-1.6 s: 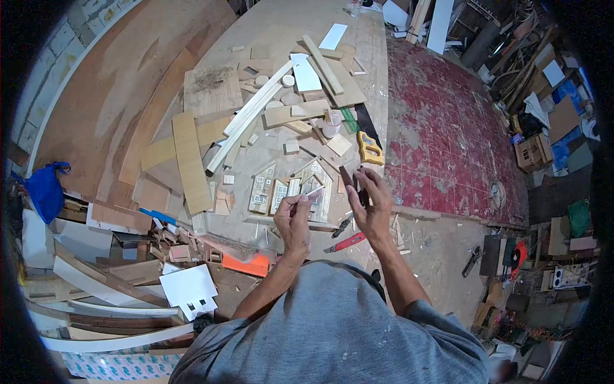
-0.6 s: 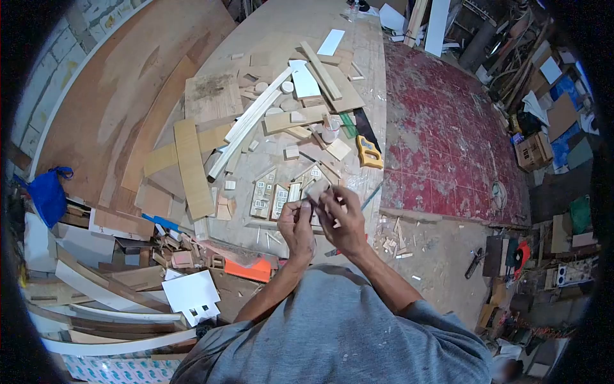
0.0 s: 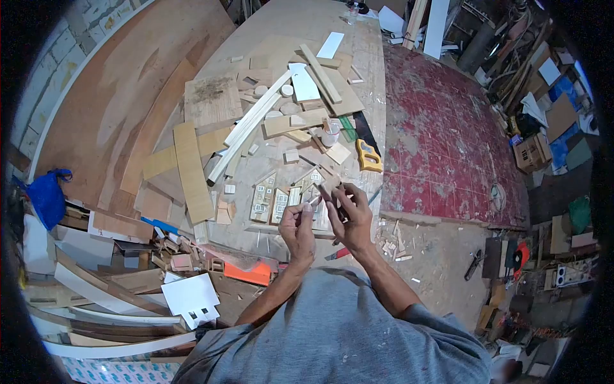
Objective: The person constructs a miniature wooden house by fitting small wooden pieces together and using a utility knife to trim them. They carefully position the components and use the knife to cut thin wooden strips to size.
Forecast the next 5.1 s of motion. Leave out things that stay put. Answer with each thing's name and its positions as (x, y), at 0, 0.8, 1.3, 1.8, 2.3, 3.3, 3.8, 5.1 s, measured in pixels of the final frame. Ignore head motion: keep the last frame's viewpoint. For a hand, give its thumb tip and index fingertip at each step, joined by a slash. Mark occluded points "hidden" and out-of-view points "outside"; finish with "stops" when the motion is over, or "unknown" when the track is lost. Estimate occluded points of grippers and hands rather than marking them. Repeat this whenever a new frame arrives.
wooden sanding block: (330, 187) (330, 181) (330, 183) (319, 192) (323, 191) (352, 187) (335, 199) (328, 185)
right hand: (328, 211)/(330, 196) (327, 201)/(336, 185) (328, 204)/(335, 190) (321, 213)/(326, 196) (324, 211)/(327, 195) (354, 190)/(362, 177) (335, 209)/(343, 193) (326, 209)/(331, 194)

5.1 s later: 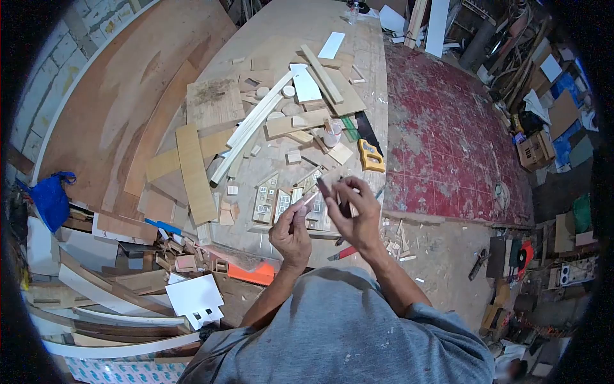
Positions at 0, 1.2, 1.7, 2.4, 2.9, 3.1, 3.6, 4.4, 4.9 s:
wooden sanding block: (328, 185) (318, 183) (318, 187) (358, 165) (326, 185) (326, 186) (323, 184) (324, 206) (335, 203)
thin wooden strip: (309, 200) (306, 197) (302, 195) (298, 193) (307, 196) (307, 197) (305, 197) (304, 202) (312, 197)
left hand: (300, 209)/(302, 202) (302, 204)/(305, 196) (296, 203)/(301, 195) (286, 201)/(289, 194) (295, 204)/(300, 198) (293, 207)/(298, 201) (295, 205)/(298, 198) (298, 199)/(300, 192) (315, 209)/(317, 199)
right hand: (326, 209)/(331, 195) (325, 204)/(325, 188) (329, 199)/(331, 183) (358, 176)/(365, 161) (326, 202)/(333, 185) (326, 204)/(332, 187) (322, 205)/(329, 187) (329, 219)/(333, 201) (338, 216)/(342, 196)

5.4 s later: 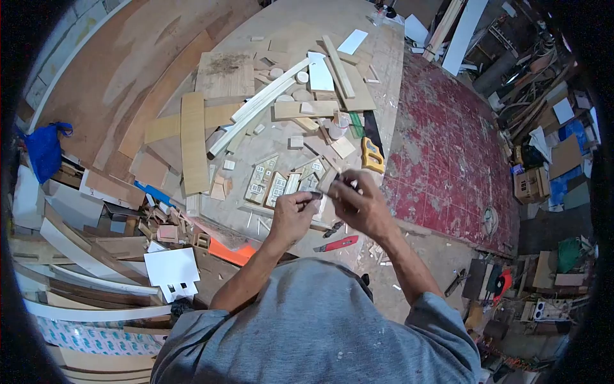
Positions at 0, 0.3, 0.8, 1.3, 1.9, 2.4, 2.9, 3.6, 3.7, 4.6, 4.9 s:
wooden sanding block: (328, 181) (326, 185) (340, 175) (363, 162) (334, 210) (349, 212) (322, 200) (299, 216) (301, 215) (311, 192) (305, 201)
thin wooden strip: (316, 195) (316, 198) (326, 198) (326, 197) (313, 191) (311, 189) (303, 201) (284, 216) (286, 216) (299, 206) (294, 207)
left hand: (316, 205)/(318, 200) (319, 200)/(321, 197) (324, 200)/(328, 191) (320, 204)/(326, 197) (311, 197)/(314, 192) (314, 197)/(313, 193) (304, 210)/(305, 203) (284, 222)/(287, 216) (286, 223)/(288, 218) (296, 214)/(300, 209) (295, 215)/(299, 210)
right hand: (340, 201)/(334, 185) (343, 201)/(337, 185) (348, 195)/(348, 176) (365, 182)/(367, 164) (339, 227)/(341, 209) (352, 216)/(353, 202) (328, 209)/(328, 189) (308, 230)/(288, 202) (310, 228)/(291, 201) (318, 212)/(309, 195) (316, 218)/(307, 200)

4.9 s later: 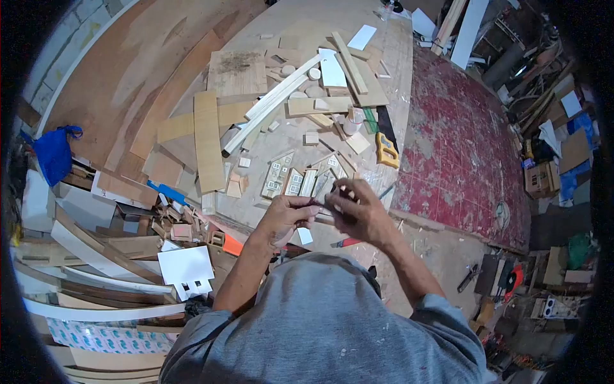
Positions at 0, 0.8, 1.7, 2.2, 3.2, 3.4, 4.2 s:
wooden sanding block: (326, 197) (349, 194) (350, 238) (344, 263) (352, 246) (336, 239) (286, 226)
thin wooden strip: (316, 203) (313, 194) (253, 219) (258, 214) (262, 216) (262, 216) hidden
left hand: (316, 210)/(320, 206) (312, 198)/(315, 193) (258, 222)/(257, 214) (259, 214)/(259, 211) (266, 232)/(264, 230) (271, 231)/(270, 225) (279, 238)/(285, 232)
right hand: (337, 213)/(329, 196) (353, 207)/(355, 187) (351, 239)/(354, 225) (343, 264)/(349, 252) (354, 249)/(358, 235) (339, 248)/(342, 232) (297, 244)/(285, 229)

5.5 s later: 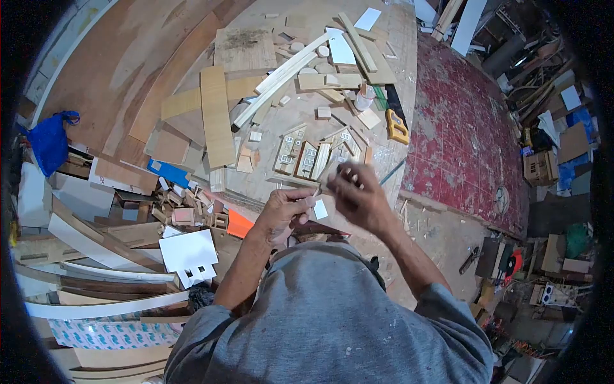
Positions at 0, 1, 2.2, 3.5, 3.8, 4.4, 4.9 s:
wooden sanding block: (331, 174) (344, 163) (358, 162) (330, 171) (335, 169) (349, 190) (353, 170)
thin wooden strip: (316, 192) (314, 181) (321, 185) (316, 179) (319, 179) (318, 182) (326, 186)
left hand: (311, 200)/(317, 196) (313, 189)/(314, 178) (318, 194)/(321, 185) (312, 183)/(312, 175) (316, 183)/(316, 177) (321, 182)/(322, 180) (323, 191)/(324, 184)
right hand: (339, 198)/(331, 177) (348, 186)/(349, 165) (363, 182)/(362, 162) (337, 192)/(332, 174) (339, 190)/(335, 174) (354, 207)/(346, 173) (349, 198)/(346, 178)

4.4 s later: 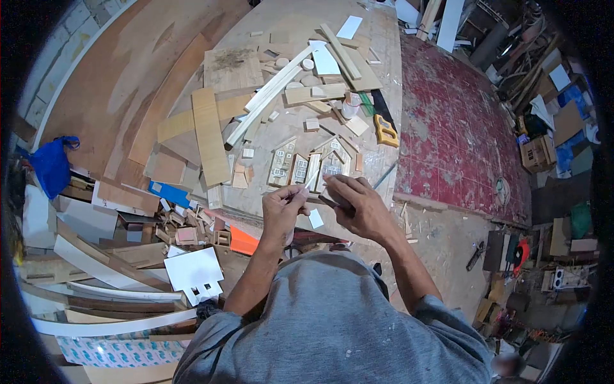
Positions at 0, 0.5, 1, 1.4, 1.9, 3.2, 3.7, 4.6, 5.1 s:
wooden sanding block: (332, 195) (333, 175) (330, 180) (342, 180) (324, 191) (324, 161) (320, 167) (364, 141) (332, 197)
thin wooden strip: (303, 190) (310, 193) (310, 190) (304, 182) (309, 189) (310, 176) (309, 178) (312, 178) (319, 180)
left hand: (306, 189)/(308, 188) (308, 199)/(308, 192) (306, 195)/(306, 187) (301, 190)/(303, 180) (311, 192)/(312, 191) (307, 181)/(310, 175) (309, 181)/(312, 176) (312, 182)/(316, 179) (317, 185)/(322, 180)
right hand: (339, 211)/(328, 178) (333, 202)/(327, 183) (330, 202)/(323, 183) (350, 193)/(346, 164) (336, 209)/(316, 172) (333, 179)/(325, 166) (329, 187)/(320, 172) (364, 150)/(367, 134) (345, 215)/(324, 176)

